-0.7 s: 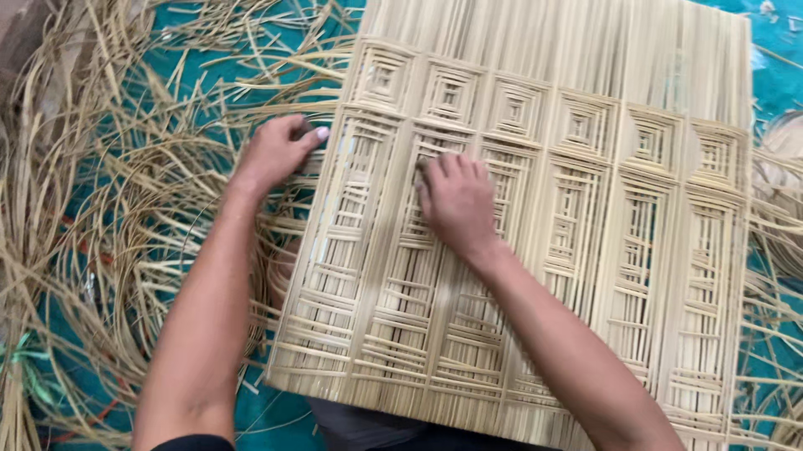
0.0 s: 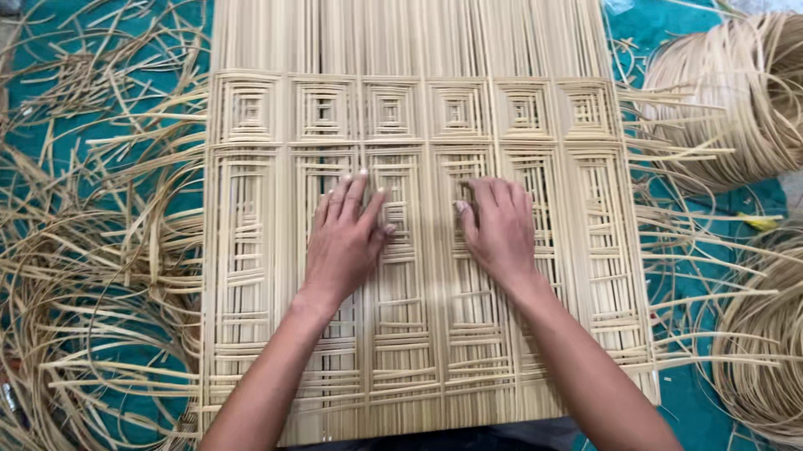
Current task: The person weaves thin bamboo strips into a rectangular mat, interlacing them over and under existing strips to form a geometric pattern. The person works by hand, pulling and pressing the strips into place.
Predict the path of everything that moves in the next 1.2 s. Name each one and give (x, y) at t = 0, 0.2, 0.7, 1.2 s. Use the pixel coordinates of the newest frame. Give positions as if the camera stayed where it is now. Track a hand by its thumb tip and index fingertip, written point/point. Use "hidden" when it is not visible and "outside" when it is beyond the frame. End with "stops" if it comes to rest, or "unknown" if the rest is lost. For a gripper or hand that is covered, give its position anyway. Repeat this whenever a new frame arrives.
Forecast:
left hand: (393, 228)/(386, 196) (413, 226)/(400, 189) (424, 236)/(412, 202) (421, 233)/(408, 204)
right hand: (458, 207)/(457, 184) (459, 208)/(458, 184) (529, 222)/(539, 200) (601, 198)/(599, 178)

